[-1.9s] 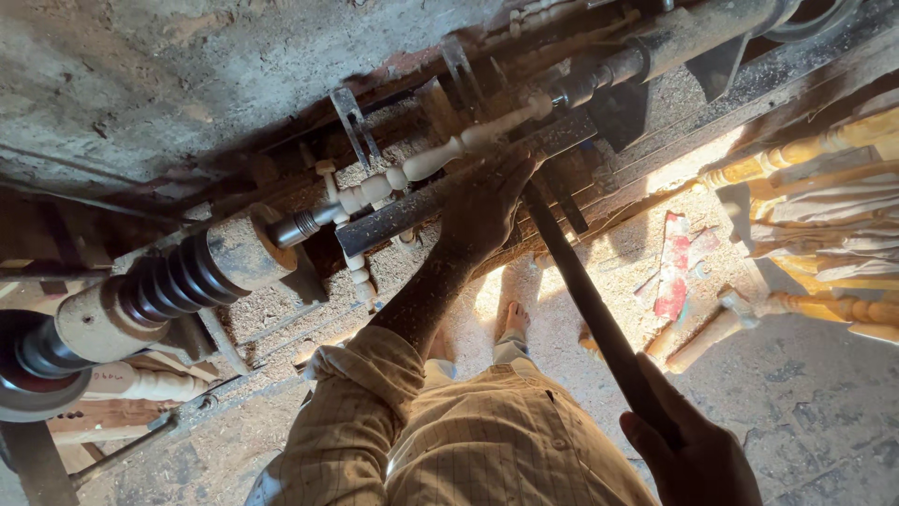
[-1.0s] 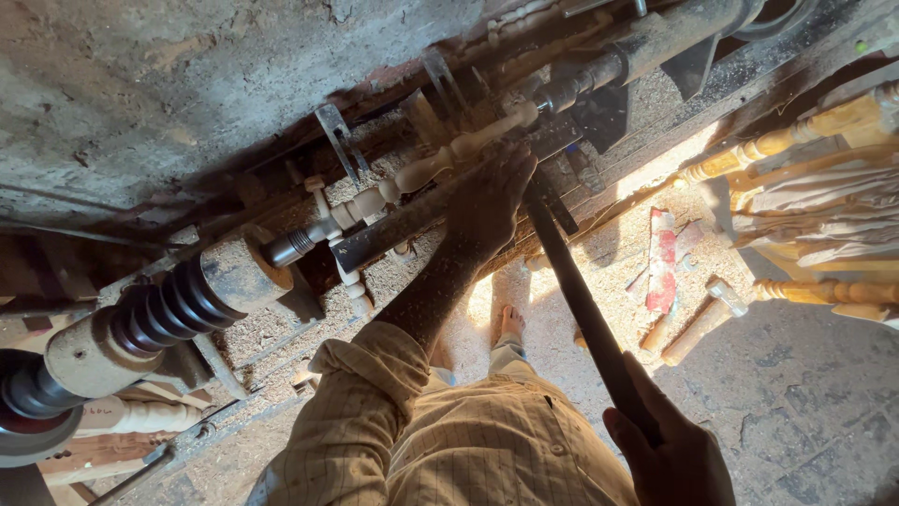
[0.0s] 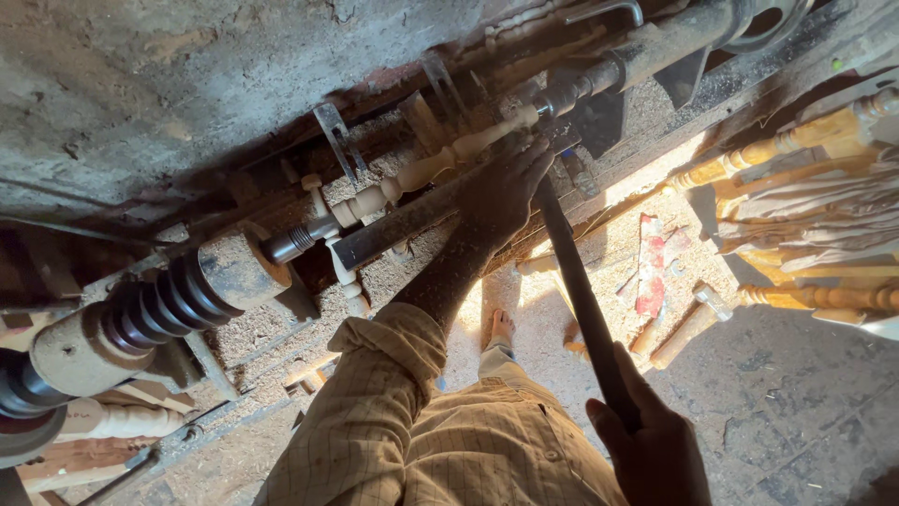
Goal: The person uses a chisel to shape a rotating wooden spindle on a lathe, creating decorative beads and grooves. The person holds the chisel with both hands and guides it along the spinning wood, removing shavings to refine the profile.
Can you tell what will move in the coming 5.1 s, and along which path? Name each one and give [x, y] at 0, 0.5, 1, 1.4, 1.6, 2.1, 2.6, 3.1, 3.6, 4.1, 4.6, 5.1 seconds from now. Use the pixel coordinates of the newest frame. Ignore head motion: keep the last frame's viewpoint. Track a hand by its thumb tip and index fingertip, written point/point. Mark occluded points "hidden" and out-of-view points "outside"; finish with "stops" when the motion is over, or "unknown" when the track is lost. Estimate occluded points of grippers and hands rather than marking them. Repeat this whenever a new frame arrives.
long narrow dark turning chisel: [580, 292] [634, 267] [631, 225] [617, 272] [612, 288] [585, 305] [623, 276] [644, 244] [640, 197] [644, 216] [652, 254] [605, 289]
left hand: [532, 170]/[548, 147] [542, 179]/[543, 157] [523, 187]/[515, 159] [514, 199]/[520, 167] [514, 199]/[528, 165] [526, 181]/[545, 156] [525, 180]/[550, 153] [524, 179]/[535, 152] [513, 181]/[502, 161] [514, 178]/[519, 153] [524, 174]/[533, 147] [525, 173]/[542, 153]
right hand: [587, 402]/[623, 349] [708, 378]/[710, 317] [729, 289]/[711, 250] [696, 373]/[696, 321] [675, 401]/[687, 347] [606, 433]/[637, 382] [677, 393]/[697, 339] [728, 337]/[725, 279] [743, 249]/[721, 216] [763, 284]/[742, 246] [747, 354]/[746, 302] [637, 414]/[665, 352]

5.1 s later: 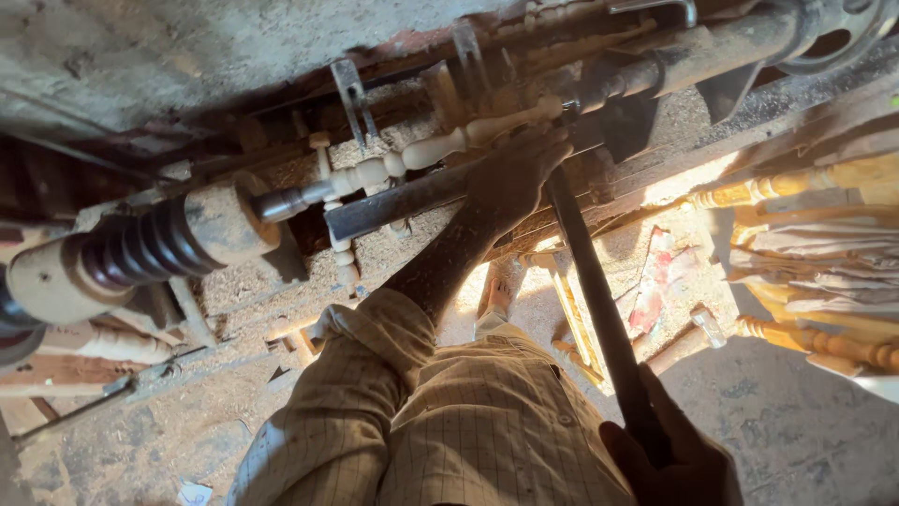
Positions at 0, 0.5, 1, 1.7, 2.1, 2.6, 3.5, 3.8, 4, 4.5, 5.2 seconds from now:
long narrow dark turning chisel: [600, 299] [630, 269] [650, 207] [656, 204] [646, 243] [616, 283] [637, 268] [652, 252] [657, 234] [650, 260] [570, 202]
left hand: [542, 165]/[563, 147] [520, 171]/[536, 151] [513, 170]/[514, 140] [519, 161]/[521, 134] [518, 170]/[542, 135] [534, 173]/[556, 141] [522, 171]/[544, 144] [510, 170]/[532, 141] [508, 175]/[526, 140] [545, 207]/[540, 187] [493, 129]/[493, 126]
right hand: [608, 429]/[648, 373] [709, 391]/[712, 333] [762, 277]/[738, 235] [758, 270]/[732, 231] [737, 340]/[726, 291] [654, 406]/[672, 351] [712, 381]/[715, 325] [740, 352]/[732, 297] [751, 317]/[737, 271] [748, 344]/[761, 330] [558, 229]/[567, 213]

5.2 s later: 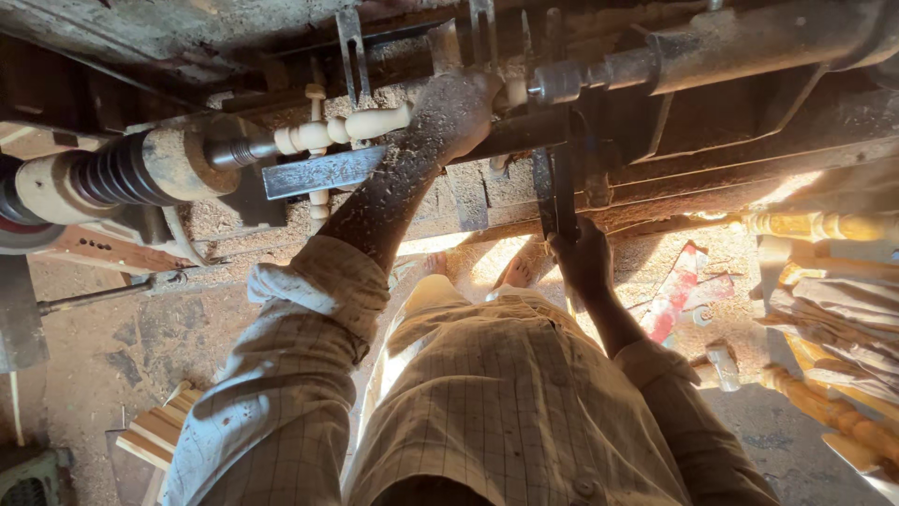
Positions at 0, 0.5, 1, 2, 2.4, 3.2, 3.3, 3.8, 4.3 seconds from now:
wide flat-bladed chisel: hidden hidden hidden [602, 253] [545, 225] [531, 221] [532, 220] [523, 223] [535, 224]
left hand: [490, 103]/[495, 98] [478, 215]/[484, 177] [358, 308]/[362, 296] [476, 259]/[472, 231] [496, 196]/[530, 162] [497, 181]/[525, 156] [496, 182]/[524, 156] [492, 183]/[512, 154] [502, 182]/[527, 156]
right hand: [543, 224]/[561, 209] [458, 280]/[468, 266] [595, 196]/[610, 187] [588, 323]/[610, 276] [533, 299]/[561, 235] [519, 299]/[547, 225] [523, 299]/[552, 227] [519, 304]/[539, 226] [524, 297]/[550, 230]

